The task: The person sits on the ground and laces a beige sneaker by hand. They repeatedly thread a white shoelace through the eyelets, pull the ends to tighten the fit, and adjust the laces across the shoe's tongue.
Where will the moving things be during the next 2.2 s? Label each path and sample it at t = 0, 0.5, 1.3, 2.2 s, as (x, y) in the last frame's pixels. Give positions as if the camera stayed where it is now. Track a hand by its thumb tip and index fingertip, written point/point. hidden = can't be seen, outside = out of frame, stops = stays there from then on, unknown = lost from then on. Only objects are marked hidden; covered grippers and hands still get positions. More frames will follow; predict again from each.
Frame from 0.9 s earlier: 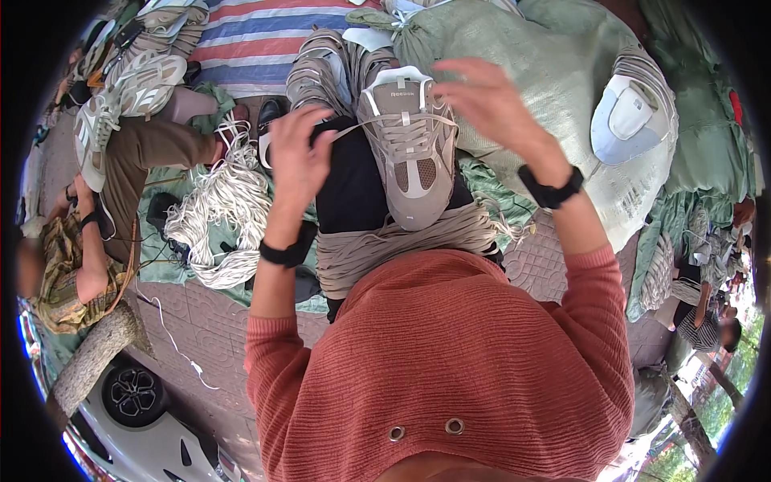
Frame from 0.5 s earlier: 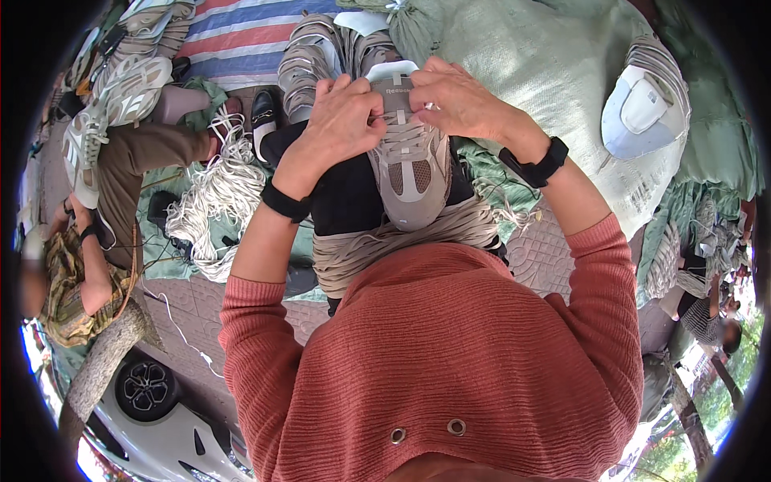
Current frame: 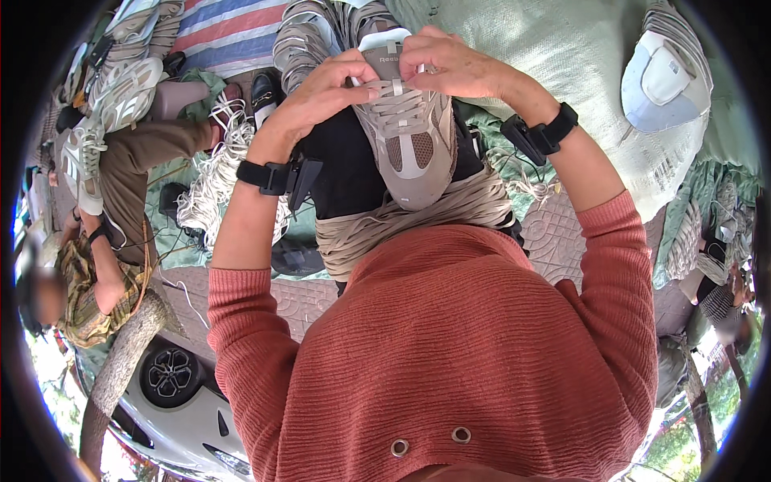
flat beige shoelace: (399, 104) (397, 93) (411, 88) (391, 103)
left hand: (379, 93)/(375, 93) (268, 110)/(265, 106) (202, 222)/(196, 218) (352, 95)/(346, 95)
right hand: (413, 85)/(416, 80) (463, 85)/(468, 76) (655, 162)/(655, 149) (380, 89)/(371, 82)

